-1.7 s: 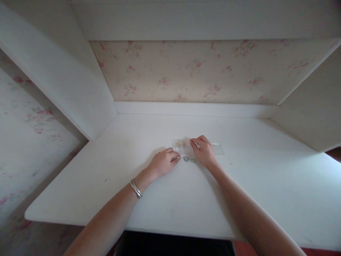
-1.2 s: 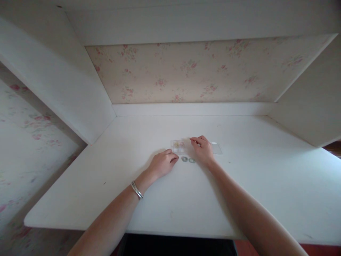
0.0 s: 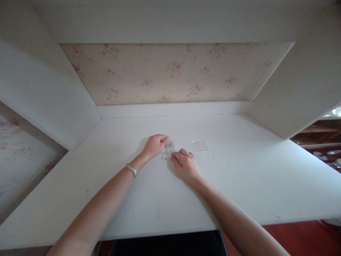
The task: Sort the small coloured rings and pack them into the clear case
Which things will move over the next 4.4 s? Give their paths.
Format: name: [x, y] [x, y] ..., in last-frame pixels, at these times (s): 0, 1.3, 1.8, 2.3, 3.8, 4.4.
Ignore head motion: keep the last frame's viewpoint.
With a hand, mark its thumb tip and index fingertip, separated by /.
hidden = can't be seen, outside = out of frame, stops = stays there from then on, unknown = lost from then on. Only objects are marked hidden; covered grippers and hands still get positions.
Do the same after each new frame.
left hand: [167, 138]/[170, 139] [163, 161]/[164, 160] [163, 161]/[163, 163] [171, 141]/[171, 143] [170, 158]/[172, 158] [161, 149]/[163, 148]
right hand: [174, 157]/[171, 156] [172, 141]/[171, 143] [182, 145]/[180, 146] [181, 150]/[178, 152] [180, 151]/[178, 152] [175, 160]/[171, 161]

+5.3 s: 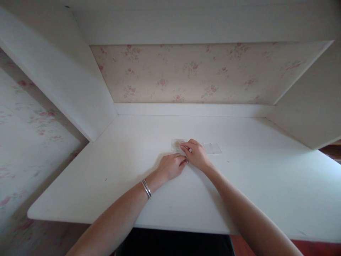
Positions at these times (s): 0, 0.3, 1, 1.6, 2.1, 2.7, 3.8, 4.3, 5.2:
left hand: [186, 162]/[186, 163] [185, 161]/[185, 162] [178, 150]/[180, 150] [170, 144]/[172, 144] [176, 149]/[178, 149] [185, 160]/[186, 160] [183, 159]/[184, 159] [178, 149]/[179, 150] [174, 149]/[176, 150]
right hand: [183, 147]/[181, 148] [180, 146]/[177, 147] [191, 153]/[188, 154] [188, 159]/[186, 162] [181, 145]/[178, 147] [191, 148]/[188, 150] [190, 152]/[188, 154] [184, 160]/[185, 162] [184, 160]/[183, 161]

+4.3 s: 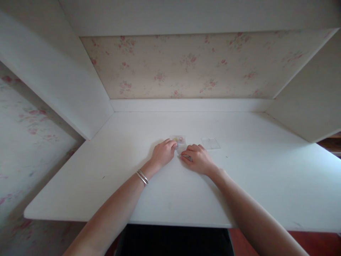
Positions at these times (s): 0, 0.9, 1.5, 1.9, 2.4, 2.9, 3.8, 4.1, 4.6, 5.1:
left hand: [176, 145]/[177, 146] [172, 146]/[174, 146] [173, 146]/[174, 146] [169, 141]/[171, 141] [175, 146]/[177, 147] [190, 157]/[190, 159] [183, 146]/[184, 147] [182, 150]/[183, 150] [188, 158]/[188, 158] [189, 160]/[188, 160]
right hand: [183, 156]/[183, 158] [182, 156]/[182, 157] [184, 155]/[181, 157] [180, 145]/[179, 146] [193, 140]/[191, 141] [196, 148]/[193, 149] [191, 158]/[189, 161] [193, 154]/[190, 157] [187, 144]/[185, 146] [196, 144]/[194, 145]

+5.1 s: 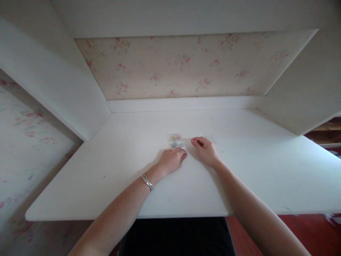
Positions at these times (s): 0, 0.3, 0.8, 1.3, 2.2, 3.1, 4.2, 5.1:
clear plastic compartment case: [175, 140] [175, 140] [175, 140] [175, 140] [176, 140] [181, 148] [181, 152] [182, 153]
clear plastic lid: [210, 139] [210, 139] [210, 139] [210, 139] [210, 134] [186, 142] [185, 148] [184, 150]
left hand: [186, 156]/[186, 157] [186, 156]/[186, 156] [180, 141]/[181, 141] [166, 140]/[166, 139] [171, 142]/[168, 139] [176, 149]/[177, 146] [183, 161]/[180, 142] [183, 164]/[179, 142]
right hand: [193, 141]/[191, 142] [192, 142]/[190, 143] [194, 141]/[191, 142] [202, 143]/[209, 133] [220, 132]/[210, 129] [192, 139]/[192, 135] [191, 143]/[189, 139] [188, 145]/[186, 143]

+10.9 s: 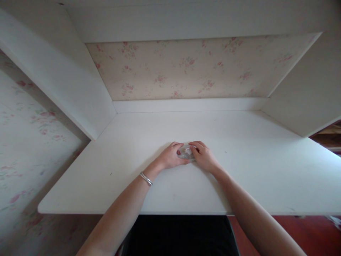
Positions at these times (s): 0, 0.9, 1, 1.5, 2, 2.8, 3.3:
clear plastic compartment case: [186, 153] [188, 152] [187, 153] [187, 153] [187, 153] [207, 141] [232, 137]
clear plastic lid: [188, 150] [189, 149] [188, 150] [188, 150] [188, 150] [207, 138] [233, 134]
left hand: [189, 163]/[185, 145] [186, 165]/[184, 144] [187, 165]/[183, 143] [187, 165]/[184, 143] [188, 166]/[186, 146] [185, 155]/[184, 143] [184, 153]/[185, 147]
right hand: [192, 146]/[188, 145] [189, 161]/[188, 146] [188, 163]/[186, 147] [187, 164]/[185, 148] [188, 164]/[185, 149] [205, 146]/[203, 136] [232, 142]/[232, 134]

